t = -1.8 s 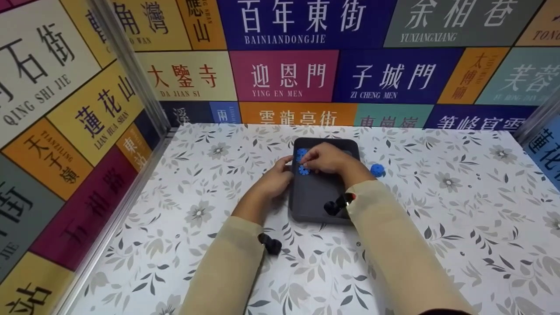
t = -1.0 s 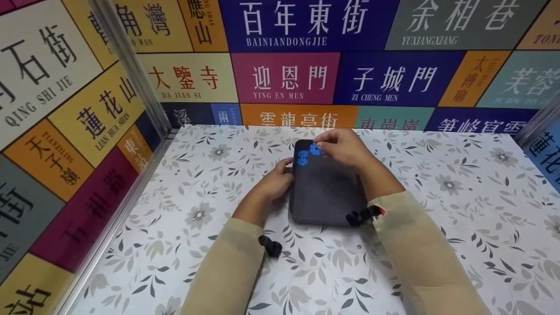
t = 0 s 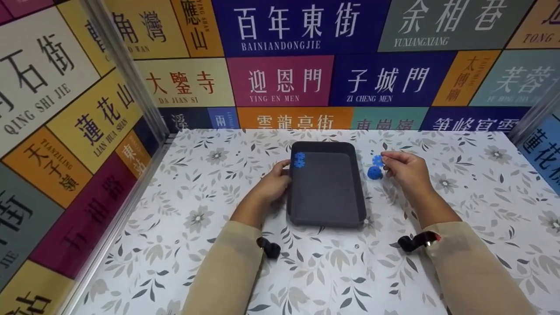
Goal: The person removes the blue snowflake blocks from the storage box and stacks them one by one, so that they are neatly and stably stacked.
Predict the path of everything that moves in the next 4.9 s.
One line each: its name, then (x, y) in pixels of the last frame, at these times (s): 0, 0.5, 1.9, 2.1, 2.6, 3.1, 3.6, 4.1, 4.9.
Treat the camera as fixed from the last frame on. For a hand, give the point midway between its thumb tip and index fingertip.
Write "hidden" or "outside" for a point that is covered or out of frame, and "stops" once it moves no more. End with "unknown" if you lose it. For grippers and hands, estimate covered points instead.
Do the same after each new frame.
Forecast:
right hand: (386, 152) (385, 158) (383, 155) (373, 151) (340, 144) (318, 122) (309, 132) (306, 147) (305, 157)

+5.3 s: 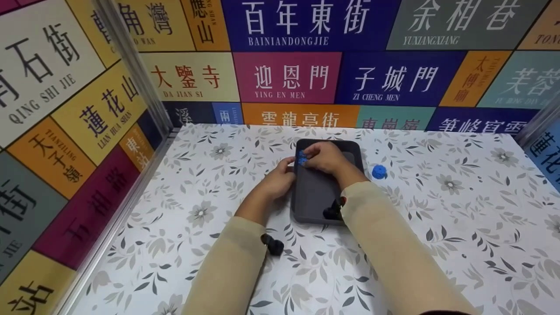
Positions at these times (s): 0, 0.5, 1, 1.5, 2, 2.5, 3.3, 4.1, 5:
blue snowflake block: (302, 161) (302, 162) (302, 162) (302, 159) (310, 137) (349, 147) (382, 163) (381, 167) (379, 169)
right hand: (309, 155) (309, 158) (308, 160) (307, 156) (317, 129) (357, 141) (392, 155) stops

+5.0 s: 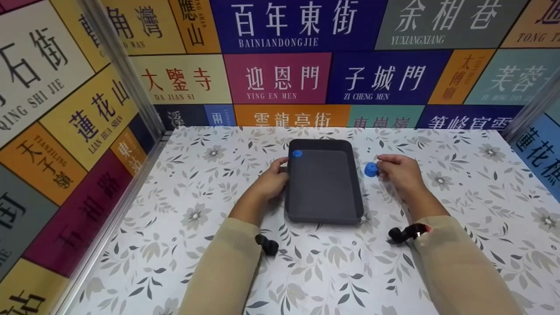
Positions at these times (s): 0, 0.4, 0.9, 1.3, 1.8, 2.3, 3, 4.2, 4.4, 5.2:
blue snowflake block: (297, 153) (297, 153) (297, 153) (297, 153) (297, 153) (297, 153) (297, 153) (297, 157) (297, 153) (316, 131)
right hand: (383, 156) (370, 148) (349, 149) (331, 140) (311, 127) (308, 139) (307, 145) (306, 151) (306, 148) (324, 125)

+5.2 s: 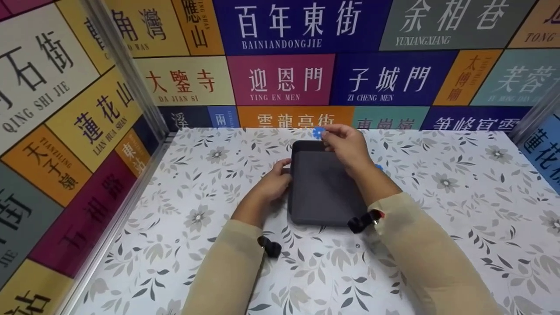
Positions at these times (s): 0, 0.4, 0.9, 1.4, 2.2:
blue snowflake block: (319, 133) (363, 145) (380, 163) (379, 166) (375, 168)
right hand: (328, 127) (371, 139) (391, 154) (388, 157) (387, 159)

